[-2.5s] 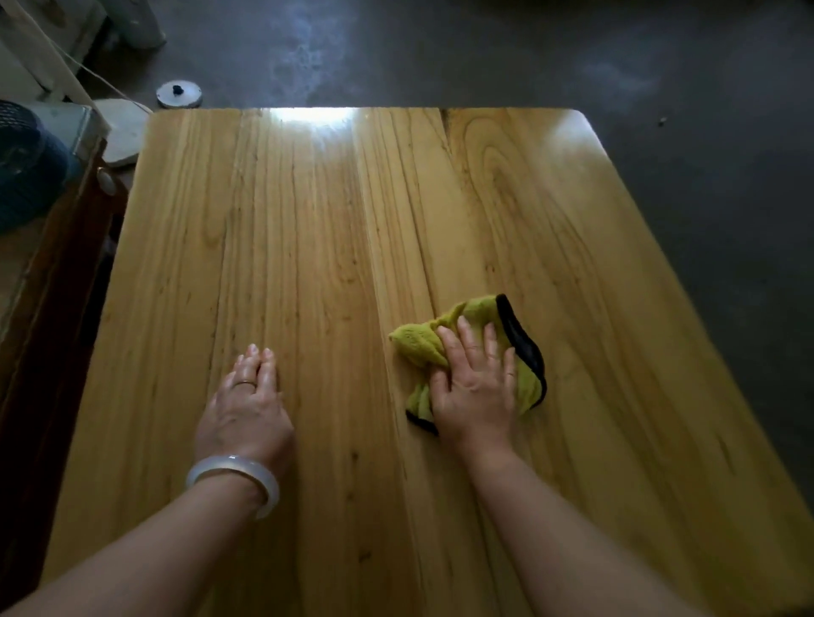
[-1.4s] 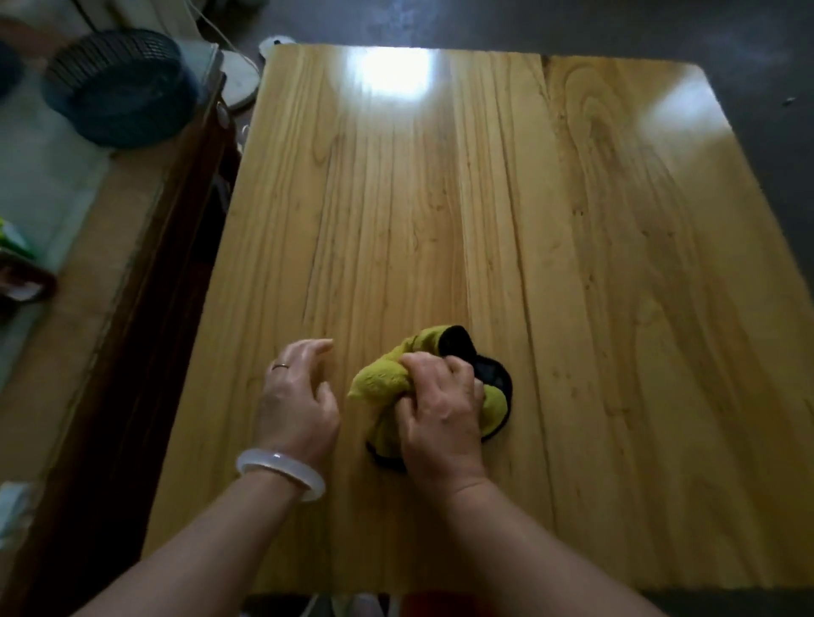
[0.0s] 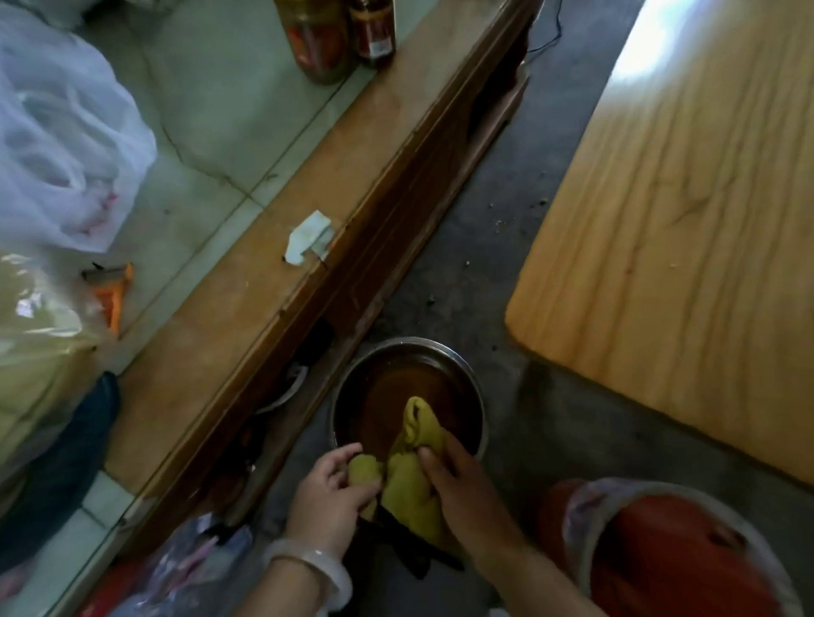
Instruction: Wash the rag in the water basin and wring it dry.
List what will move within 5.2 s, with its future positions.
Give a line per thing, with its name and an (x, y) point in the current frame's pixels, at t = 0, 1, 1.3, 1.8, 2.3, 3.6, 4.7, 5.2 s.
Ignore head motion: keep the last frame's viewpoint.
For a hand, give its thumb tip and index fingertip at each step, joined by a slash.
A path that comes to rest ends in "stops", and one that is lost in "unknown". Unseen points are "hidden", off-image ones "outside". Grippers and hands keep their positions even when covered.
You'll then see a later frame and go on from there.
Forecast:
yellow-green rag with black trim: (410, 486) (391, 412) (393, 407) (380, 423) (410, 417) (405, 409) (405, 419) (379, 415)
left hand: (380, 486)/(369, 450) (401, 433)/(398, 406) (379, 416)/(369, 389) (383, 390)/(406, 415) (409, 398)/(403, 405) (398, 402)/(380, 395) (393, 402)/(375, 395) (379, 384)/(394, 413)
right hand: (414, 446)/(414, 419) (414, 413)/(407, 384) (425, 418)/(420, 379) (377, 428)/(375, 435) (427, 388)/(429, 395) (423, 399)/(437, 380) (420, 397)/(441, 375) (357, 420)/(367, 422)

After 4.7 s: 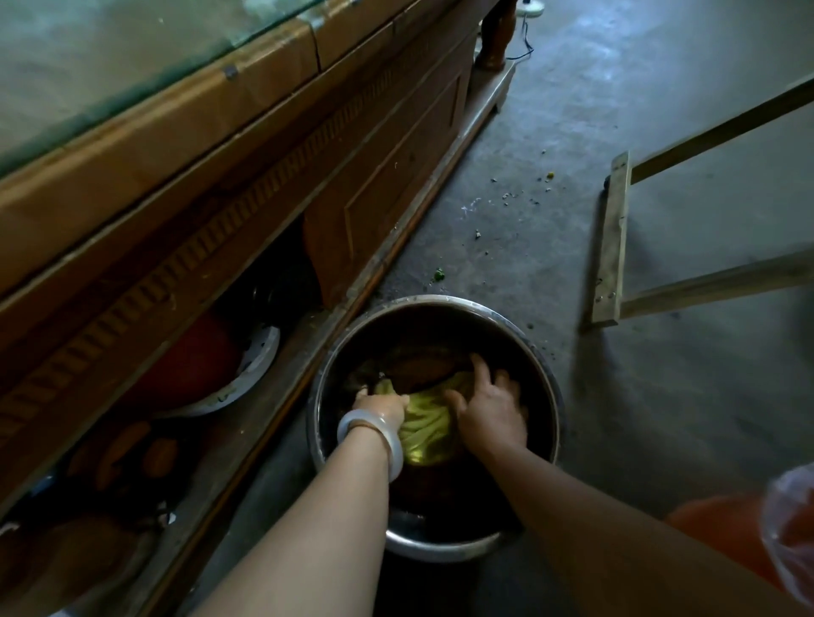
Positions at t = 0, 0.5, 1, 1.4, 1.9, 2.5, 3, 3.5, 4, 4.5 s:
yellow-green rag with black trim: (426, 424) (395, 400) (435, 389) (428, 406) (392, 400) (431, 408) (400, 408) (444, 406) (398, 394) (426, 400)
left hand: (407, 395)/(378, 395) (388, 360)/(416, 399) (425, 360)/(417, 379) (390, 418)/(366, 388) (391, 367)/(427, 389) (430, 394)/(405, 392) (390, 364)/(424, 400) (428, 368)/(434, 381) (392, 362)/(420, 397) (424, 368)/(429, 383)
right hand: (447, 386)/(471, 355) (363, 399)/(378, 408) (456, 352)/(464, 359) (458, 401)/(475, 375) (384, 408)/(380, 413) (454, 387)/(468, 370) (389, 421)/(388, 414) (453, 364)/(458, 382) (390, 398)/(390, 390) (436, 352)/(440, 366)

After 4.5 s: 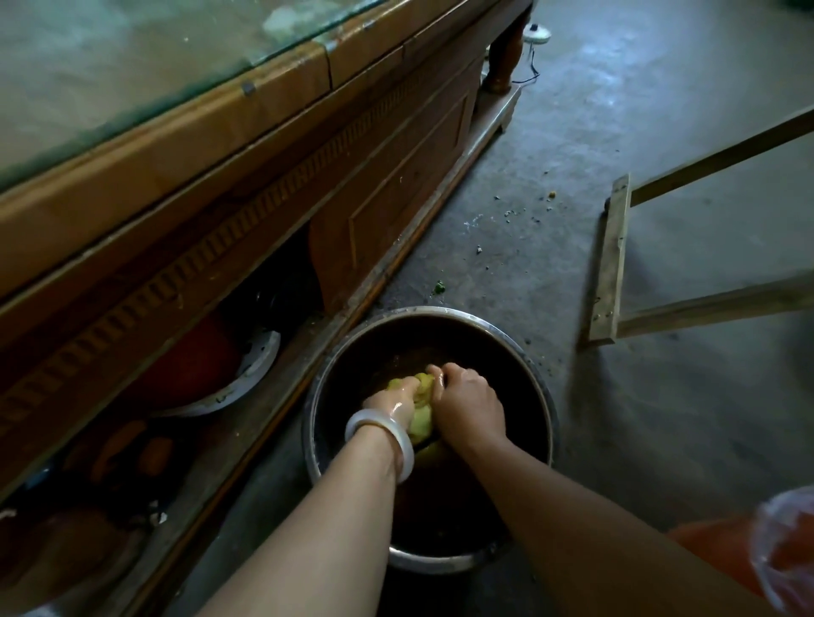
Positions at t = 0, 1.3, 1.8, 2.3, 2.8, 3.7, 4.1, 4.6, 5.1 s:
yellow-green rag with black trim: (421, 410) (440, 360) (453, 367) (470, 393) (441, 387) (446, 355) (458, 404) (434, 383) (427, 389)
left hand: (420, 378)/(425, 393) (445, 357)/(430, 370) (447, 355)/(450, 367) (440, 412)/(506, 323) (429, 400)/(442, 363) (417, 335)/(418, 314) (449, 370)/(463, 362) (423, 392)/(425, 356) (411, 427)/(412, 419)
right hand: (433, 362)/(436, 376) (445, 359)/(453, 351) (433, 367)/(420, 372) (447, 410)/(431, 406) (426, 444)/(429, 405) (499, 337)/(424, 378) (481, 322)/(414, 346) (413, 434)/(418, 378) (413, 406)/(423, 361)

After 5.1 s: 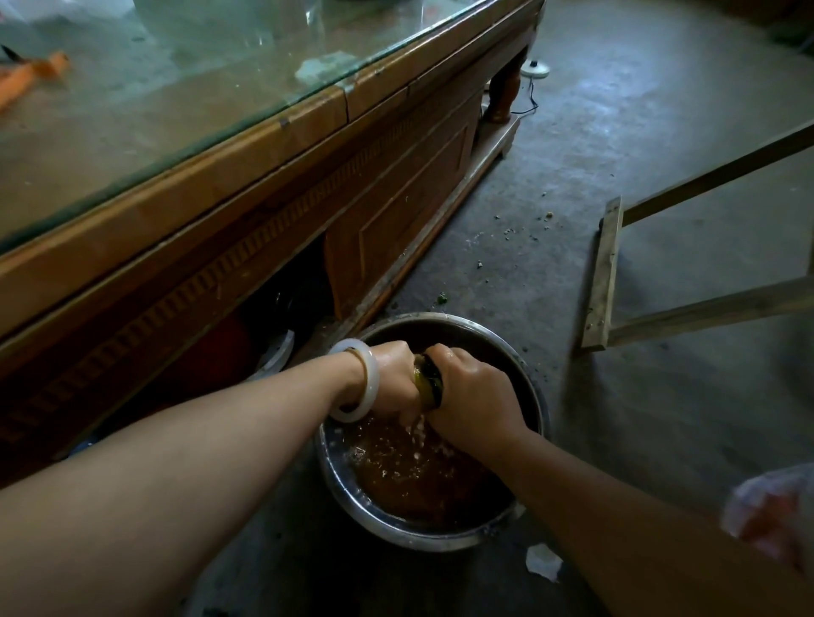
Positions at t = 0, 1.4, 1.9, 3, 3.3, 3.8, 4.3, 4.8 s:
yellow-green rag with black trim: (426, 382) (435, 390) (440, 377) (436, 366) (452, 372) (437, 389) (433, 388) (425, 379)
left hand: (411, 415)/(412, 409) (425, 399)/(429, 385) (439, 426)/(432, 413) (426, 396)/(432, 313) (446, 382)/(478, 342) (415, 412)/(414, 411) (440, 425)/(441, 422) (446, 413)/(442, 398)
right hand: (413, 396)/(422, 356) (421, 432)/(427, 406) (430, 373)/(441, 359) (427, 410)/(433, 385) (433, 416)/(410, 392) (433, 400)/(436, 383) (430, 391)/(442, 361) (426, 364)/(436, 340)

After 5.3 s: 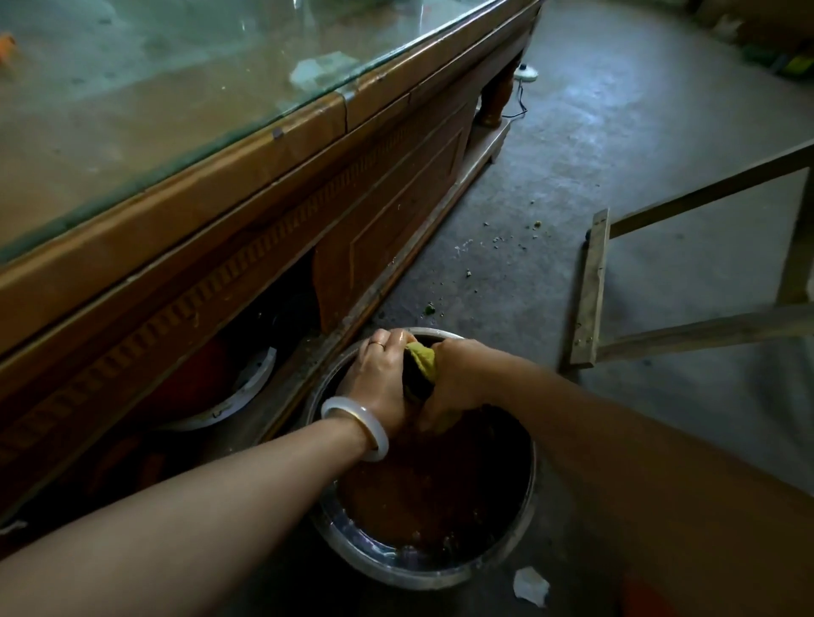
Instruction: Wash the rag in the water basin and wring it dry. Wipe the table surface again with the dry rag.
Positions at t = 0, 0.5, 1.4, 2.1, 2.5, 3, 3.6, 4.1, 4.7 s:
yellow-green rag with black trim: (420, 369) (420, 348) outside hidden hidden hidden hidden hidden hidden
left hand: (410, 381)/(409, 335) (411, 376)/(414, 294) outside unknown
right hand: (420, 421)/(428, 389) (425, 396)/(427, 348) outside unknown

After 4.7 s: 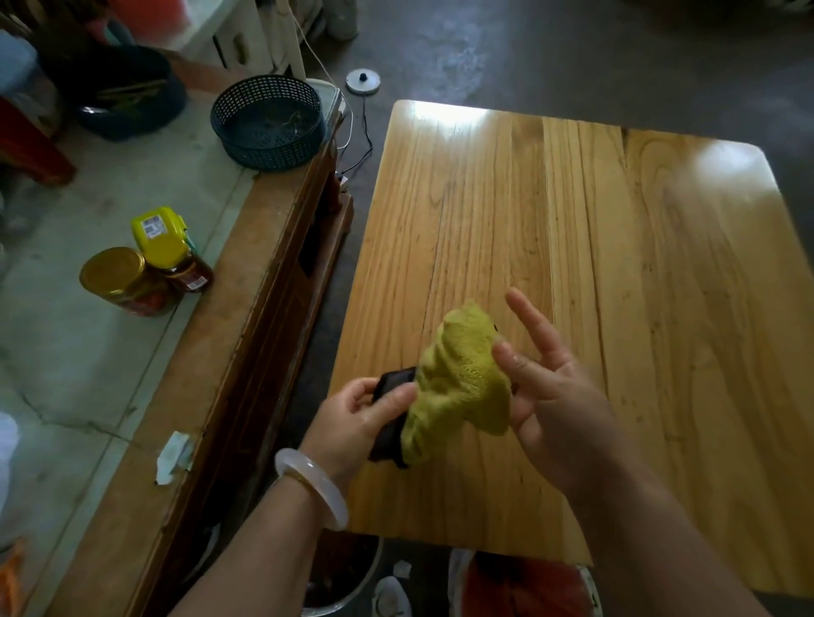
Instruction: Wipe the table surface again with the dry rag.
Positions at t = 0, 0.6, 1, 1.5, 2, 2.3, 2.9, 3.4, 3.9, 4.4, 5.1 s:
yellow-green rag with black trim: (452, 384) (469, 387) (537, 375) (534, 395) (541, 379) (509, 359) (436, 501) (481, 372) (505, 445) (510, 376) (508, 293)
left hand: (424, 394)/(401, 384) (438, 402)/(431, 337) (497, 380)/(473, 376) (483, 373)/(468, 340) (487, 386)/(489, 346) (351, 366)/(375, 327) (357, 394)/(390, 353) (400, 392)/(407, 358) (409, 386)/(406, 358) (431, 342)/(418, 309) (441, 316)/(419, 283)
right hand: (494, 352)/(498, 293) (503, 432)/(505, 358) (591, 350)/(578, 353) (558, 350)/(565, 326) (504, 348)/(545, 331) (474, 336)/(501, 301) (433, 535)/(396, 514) (449, 369)/(447, 329) (495, 458)/(466, 429) (479, 407)/(467, 349) (483, 301)/(472, 266)

